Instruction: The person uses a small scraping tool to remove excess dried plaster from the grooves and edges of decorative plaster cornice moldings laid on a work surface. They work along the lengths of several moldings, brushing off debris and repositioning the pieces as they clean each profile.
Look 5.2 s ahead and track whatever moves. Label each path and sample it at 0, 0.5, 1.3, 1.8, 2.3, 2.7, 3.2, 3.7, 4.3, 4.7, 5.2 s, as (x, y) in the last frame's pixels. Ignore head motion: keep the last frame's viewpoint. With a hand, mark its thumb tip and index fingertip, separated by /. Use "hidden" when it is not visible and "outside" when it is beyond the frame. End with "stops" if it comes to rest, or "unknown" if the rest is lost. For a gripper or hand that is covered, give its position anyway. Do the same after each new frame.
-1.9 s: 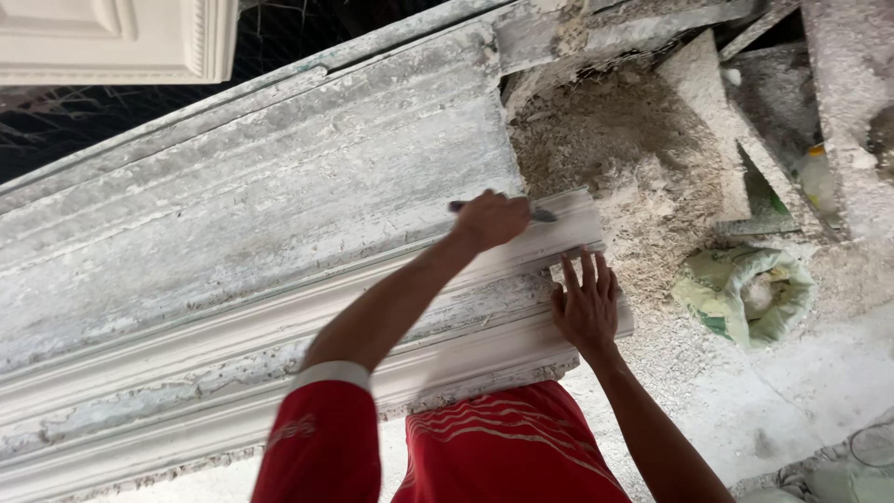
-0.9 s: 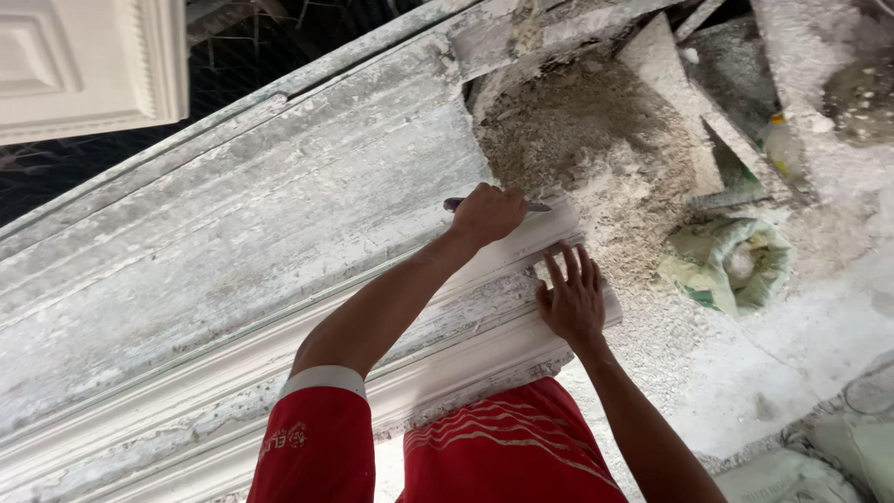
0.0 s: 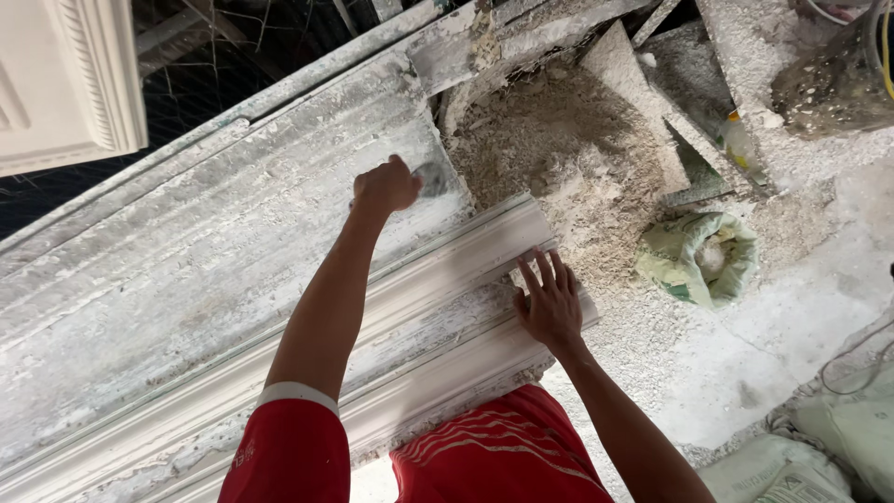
small metal scraper with purple handle: (411, 186) (418, 197) (452, 157) (389, 336) (285, 450) outside outside outside outside outside outside
left hand: (428, 177)/(396, 166) (398, 221)/(423, 191) (453, 171)/(456, 171) (394, 337)/(383, 322) (314, 467)/(290, 463) outside outside outside outside outside outside
right hand: (519, 291)/(522, 257) (519, 285)/(522, 255) (522, 282)/(523, 251) (528, 274)/(531, 243) (371, 357)/(364, 337) outside outside outside outside outside outside

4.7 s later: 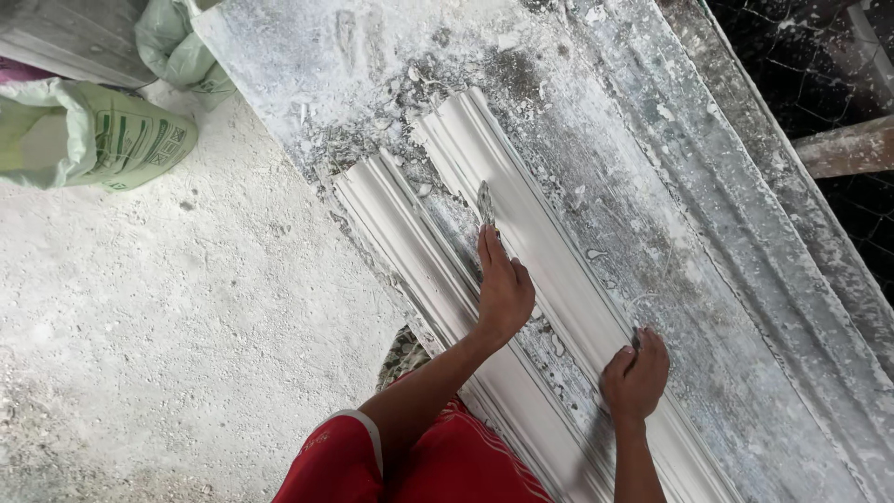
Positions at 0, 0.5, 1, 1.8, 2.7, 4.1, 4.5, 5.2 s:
small metal scraper with purple handle: (489, 221) (475, 200) (477, 202) (445, 162) (413, 161) (305, 228) (322, 189) (263, 174)
left hand: (516, 258)/(487, 227) (501, 244)/(475, 211) (493, 229)/(466, 192) (462, 190)/(440, 157) (420, 185)/(404, 162) (300, 228)/(316, 233) (319, 177)/(339, 188) (271, 200)/(273, 193)
right hand: (630, 350)/(640, 331) (629, 351)/(637, 335) (627, 351)/(635, 336) (625, 348)/(633, 333) (623, 343)/(632, 328) (500, 316)/(509, 297) (475, 331)/(482, 312) (502, 363)/(514, 345)

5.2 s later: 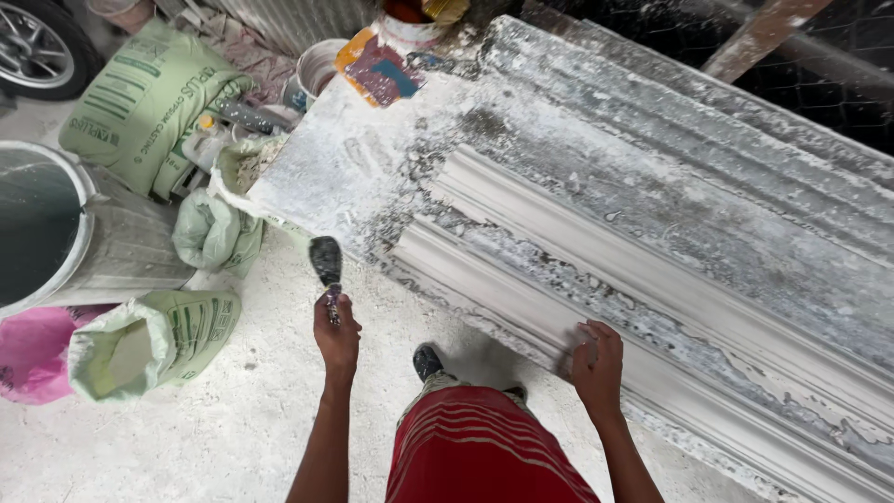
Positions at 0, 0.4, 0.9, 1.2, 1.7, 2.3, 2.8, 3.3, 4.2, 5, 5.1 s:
small metal scraper with purple handle: (330, 279) (447, 237) (479, 223) (480, 224) (494, 235) (509, 243) (541, 260) (588, 285) (635, 304) (649, 314) (659, 320)
left hand: (344, 296)/(341, 293) (430, 256)/(430, 237) (456, 231)/(471, 229) (456, 232)/(470, 230) (469, 242)/(485, 239) (490, 251)/(502, 249) (520, 264)/(530, 263) (559, 291)/(575, 287) (612, 305)/(622, 307) (630, 319)/(640, 315) (640, 328)/(648, 322)
right hand: (582, 344)/(584, 325) (628, 384)/(657, 370) (605, 382)/(664, 398) (597, 380)/(661, 399) (594, 385)/(655, 402) (590, 385)/(650, 401) (592, 378)/(655, 395) (588, 376)/(649, 393) (627, 402)/(681, 417) (706, 438)/(782, 446) (704, 438)/(782, 448)

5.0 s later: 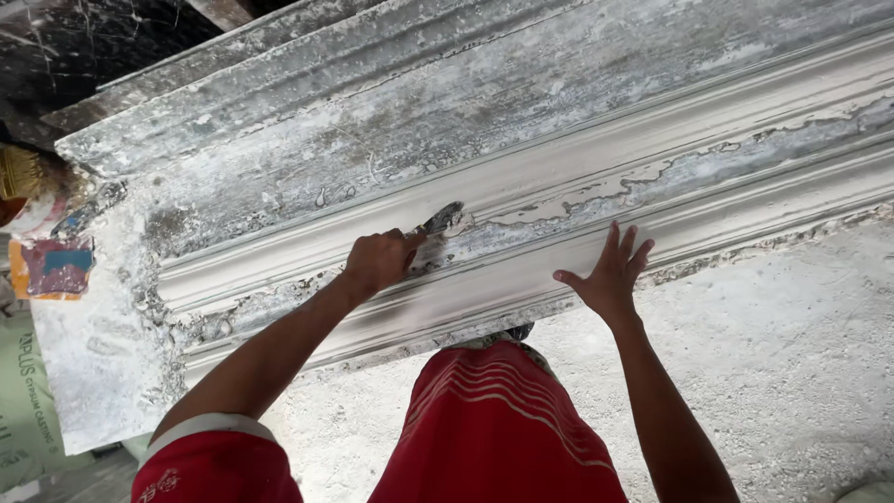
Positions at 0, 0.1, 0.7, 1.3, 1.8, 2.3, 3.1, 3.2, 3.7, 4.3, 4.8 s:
small metal scraper with purple handle: (426, 228) (438, 225) (518, 202) (557, 189) (565, 183) (584, 180) (660, 155) (690, 144) (702, 141) (771, 122) (777, 118)
left hand: (414, 248)/(423, 234) (427, 248)/(435, 232) (506, 224)/(515, 210) (542, 210)/(552, 198) (549, 204)/(555, 191) (573, 200)/(580, 186) (646, 176)/(649, 165) (677, 168)/(679, 157) (699, 161)/(696, 148) (760, 136)/(758, 131) (764, 140)/(769, 130)
right hand: (553, 274)/(616, 221) (553, 275)/(617, 223) (558, 276)/(628, 225) (562, 273)/(617, 230) (767, 170)/(797, 140) (769, 169)/(791, 138) (764, 169)/(783, 139) (761, 171)/(778, 144) outside outside outside

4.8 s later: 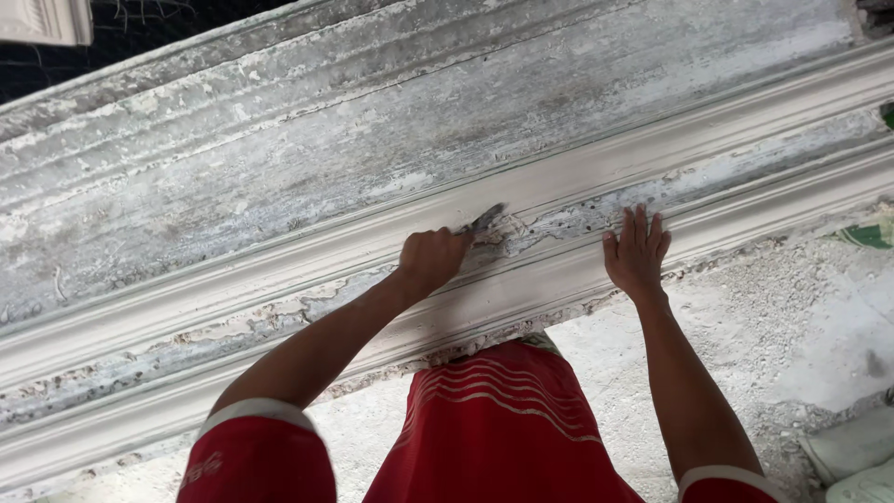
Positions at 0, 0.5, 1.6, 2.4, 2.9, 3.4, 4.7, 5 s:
small metal scraper with purple handle: (471, 229) (481, 225) (562, 195) (589, 199) (622, 184) (607, 183) (598, 190) (641, 179)
left hand: (458, 250)/(469, 238) (467, 244)/(477, 236) (555, 208)/(563, 203) (582, 217)/(590, 205) (607, 202)/(615, 190) (598, 202)/(606, 191) (586, 212)/(595, 200) (625, 203)/(635, 189)
right hand: (602, 228)/(626, 198) (601, 226)/(624, 198) (706, 202)/(736, 169) (745, 191)/(762, 165) (734, 190)/(752, 164) (810, 159)/(831, 136) (827, 148)/(850, 119) (830, 149)/(853, 120)

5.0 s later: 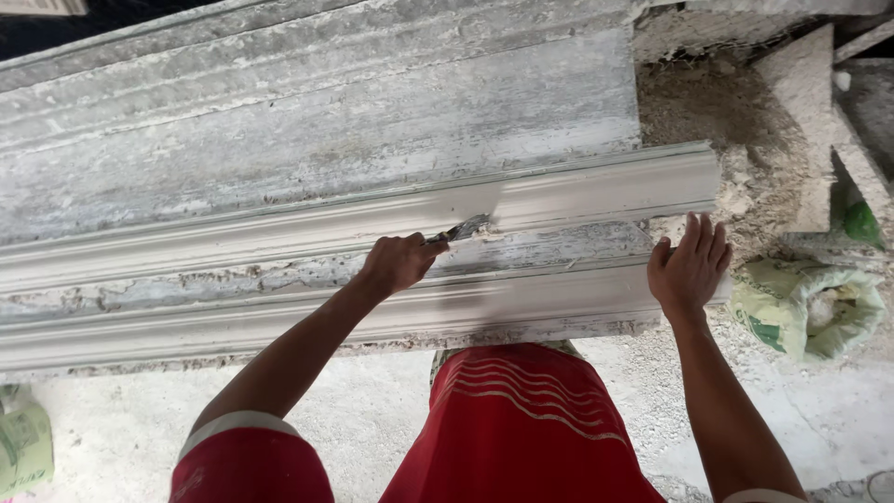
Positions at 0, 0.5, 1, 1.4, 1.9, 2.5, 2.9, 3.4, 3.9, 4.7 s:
small metal scraper with purple handle: (450, 236) (468, 236) (499, 231) (551, 225) (603, 219) (682, 211) (723, 87) (585, 106) (574, 119) (425, 307)
left hand: (426, 257)/(440, 245) (450, 257)/(463, 245) (485, 249)/(498, 238) (534, 245)/(544, 235) (583, 244)/(600, 229) (665, 241)/(664, 230) (709, 96)/(765, 61) (565, 116)/(580, 110) (584, 123)/(590, 128) (432, 332)/(418, 316)
right hand: (665, 241)/(694, 214) (665, 241)/(690, 216) (663, 241)/(688, 216) (658, 240)/(684, 217) (656, 240)/(684, 216) (648, 246)/(683, 228) (658, 245)/(678, 230) (659, 247)/(679, 227) (662, 246)/(680, 226) (653, 238)/(658, 222)

